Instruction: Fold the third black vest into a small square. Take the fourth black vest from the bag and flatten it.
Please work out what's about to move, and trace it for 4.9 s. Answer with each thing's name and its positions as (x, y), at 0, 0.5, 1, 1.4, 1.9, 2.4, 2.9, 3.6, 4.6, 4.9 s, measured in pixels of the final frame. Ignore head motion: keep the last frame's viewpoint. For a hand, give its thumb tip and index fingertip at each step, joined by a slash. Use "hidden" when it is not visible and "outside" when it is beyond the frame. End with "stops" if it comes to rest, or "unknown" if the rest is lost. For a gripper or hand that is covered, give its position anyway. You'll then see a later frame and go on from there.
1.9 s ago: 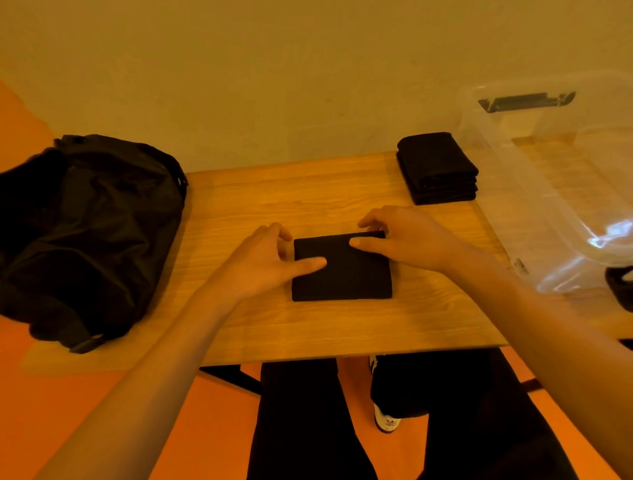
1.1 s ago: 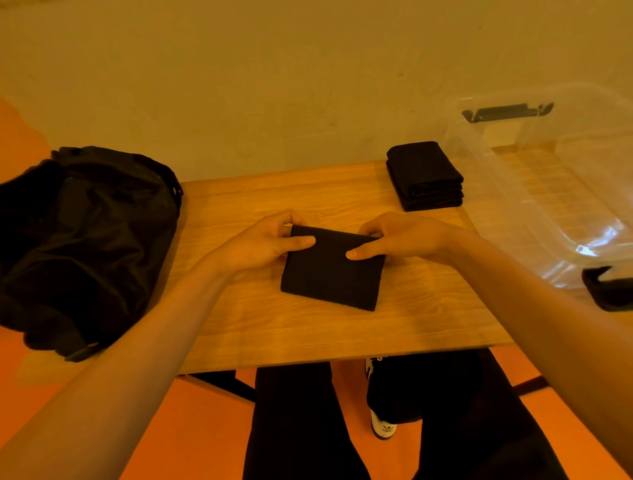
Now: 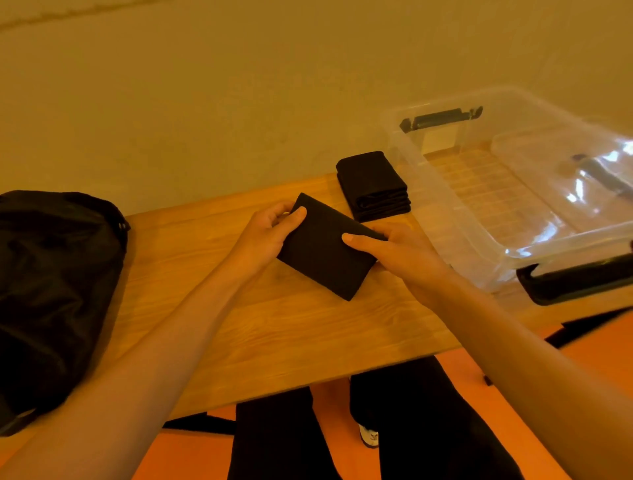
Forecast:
folded black vest: (328, 245) (355, 171) (368, 158) (375, 167) (366, 158) (370, 163) stops
left hand: (304, 204)/(311, 202) (341, 134)/(346, 139) (369, 135)/(367, 139) (379, 146)/(376, 151) (355, 141)/(367, 138) (364, 164)/(368, 148) (319, 165)/(315, 145) (134, 249)/(117, 213) outside outside
right hand: (346, 233)/(343, 230) (380, 176)/(384, 182) (382, 165)/(389, 179) (386, 164)/(392, 183) (351, 176)/(365, 157) (355, 200)/(376, 173) (364, 236)/(383, 185) (196, 249)/(218, 194) outside outside

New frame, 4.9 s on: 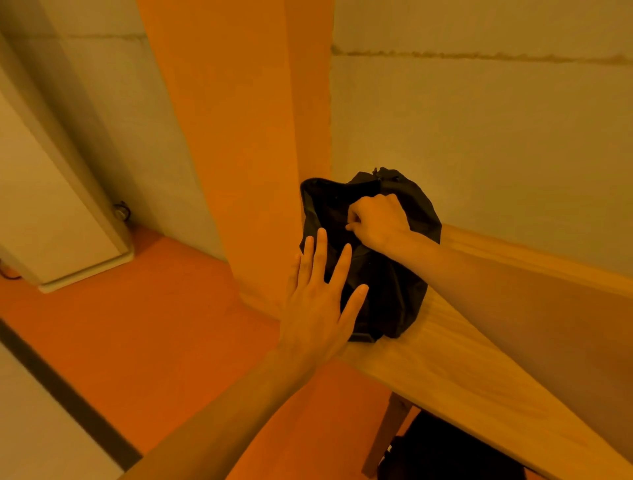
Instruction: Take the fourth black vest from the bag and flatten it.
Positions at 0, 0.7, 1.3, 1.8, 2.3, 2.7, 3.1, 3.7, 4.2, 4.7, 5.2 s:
black V-neck vest: (345, 224) (433, 111) (575, 72) outside outside outside outside (610, 366) outside outside outside
black duffel bag: (376, 259) (376, 259) (376, 259) (376, 259) (376, 259) (376, 259) (376, 259) (376, 259) (384, 240) (369, 233) (372, 230)
left hand: (361, 282)/(344, 242) (406, 171)/(374, 124) (476, 105)/(472, 129) outside outside (563, 280)/(547, 273) (524, 328)/(520, 292) (532, 319)/(508, 295) (515, 289)/(516, 243) (477, 256)/(480, 227) (480, 257)/(466, 229)
right hand: (347, 218)/(351, 222) (457, 48)/(460, 52) outside unknown

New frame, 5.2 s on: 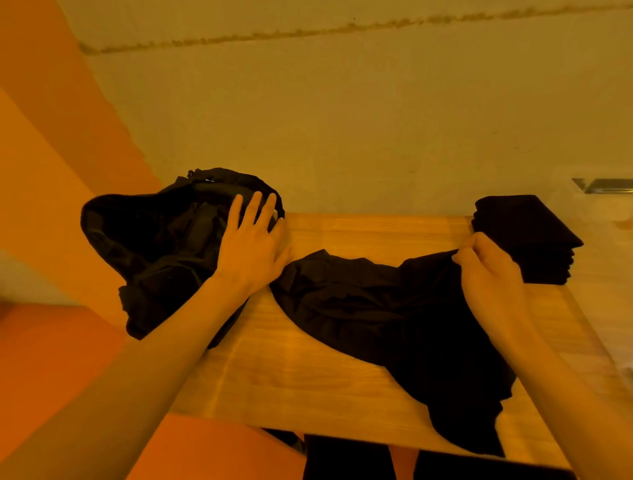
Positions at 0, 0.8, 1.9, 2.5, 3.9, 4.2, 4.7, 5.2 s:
black V-neck vest: (415, 327) (423, 316) (465, 288) (442, 282) (421, 258) (419, 279) (416, 303) (426, 303)
black duffel bag: (178, 252) (174, 318) stops
left hand: (292, 245)/(279, 220) (339, 211)/(329, 200) (321, 62)/(317, 166) (309, 106)/(310, 109) outside outside (265, 80)/(278, 46) (226, 71)/outside
right hand: (460, 246)/(460, 261) (385, 190)/(412, 208) outside outside outside (572, 154)/(537, 155) (614, 105)/outside outside/(627, 88)

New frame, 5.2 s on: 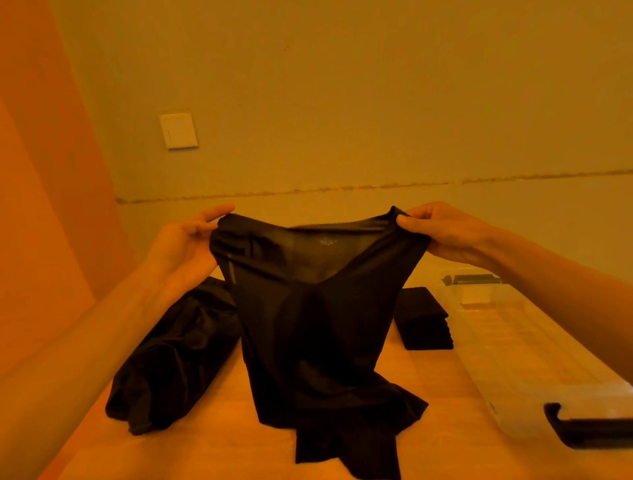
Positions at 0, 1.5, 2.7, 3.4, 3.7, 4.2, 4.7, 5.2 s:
black V-neck vest: (318, 336) (337, 325) (320, 282) (316, 30) (312, 35) (325, 76) (318, 113) (319, 203)
left hand: (220, 227)/(237, 207) (273, 229)/(258, 251) (228, 129)/(222, 133) outside outside outside outside outside
right hand: (396, 221)/(390, 232) (408, 178)/(409, 194) (408, 136)/(415, 151) outside outside outside outside outside

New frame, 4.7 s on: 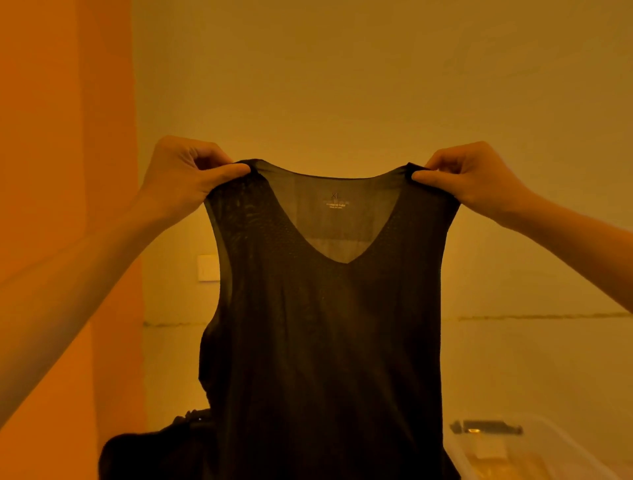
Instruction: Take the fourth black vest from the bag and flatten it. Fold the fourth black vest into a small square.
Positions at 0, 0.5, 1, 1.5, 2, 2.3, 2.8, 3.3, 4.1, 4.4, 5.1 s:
black V-neck vest: (331, 336) (334, 449) (325, 461) outside outside outside outside outside outside outside outside
left hand: (248, 163)/(241, 169) (198, 232)/(199, 245) (200, 237)/(215, 257) (249, 321)/(249, 327) (284, 377)/(278, 380) (287, 379)/(280, 382) outside/(309, 475) outside outside outside outside
right hand: (412, 170)/(417, 181) (431, 212)/(432, 223) (420, 219)/(430, 230) (373, 309)/(389, 317) (358, 374)/(370, 378) (360, 378)/(374, 378) outside outside outside outside outside

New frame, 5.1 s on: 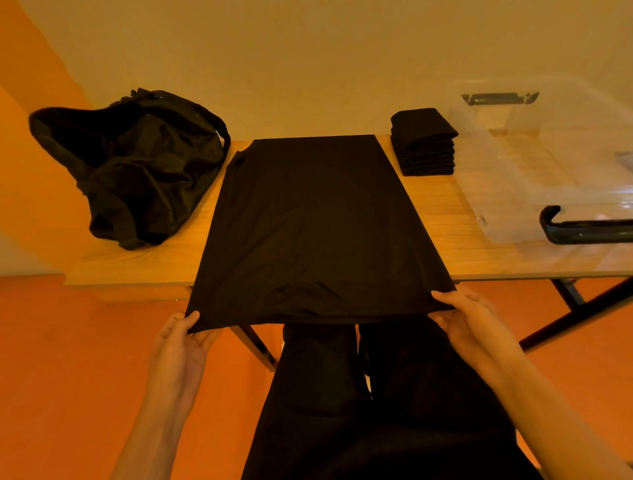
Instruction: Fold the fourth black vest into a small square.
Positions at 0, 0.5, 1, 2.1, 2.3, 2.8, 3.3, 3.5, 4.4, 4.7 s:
black V-neck vest: (318, 233) (318, 231) (322, 231) (316, 229) (315, 228) (314, 232) (309, 237) (314, 245) (308, 111) (300, 30)
left hand: (199, 312)/(200, 317) (199, 312)/(196, 308) (194, 315)/(207, 311) (187, 300)/(189, 276) (198, 309)/(205, 297) (183, 307)/(182, 313) (163, 319)/(163, 325) (175, 328)/(193, 321) (149, 30)/(131, 13) outside
right hand: (430, 291)/(427, 287) (428, 283)/(420, 276) (438, 284)/(435, 278) (419, 293)/(425, 278) (419, 308)/(421, 283) (410, 304)/(434, 290) (448, 298)/(455, 278) (450, 303)/(454, 275) (474, 21)/(465, 17) outside

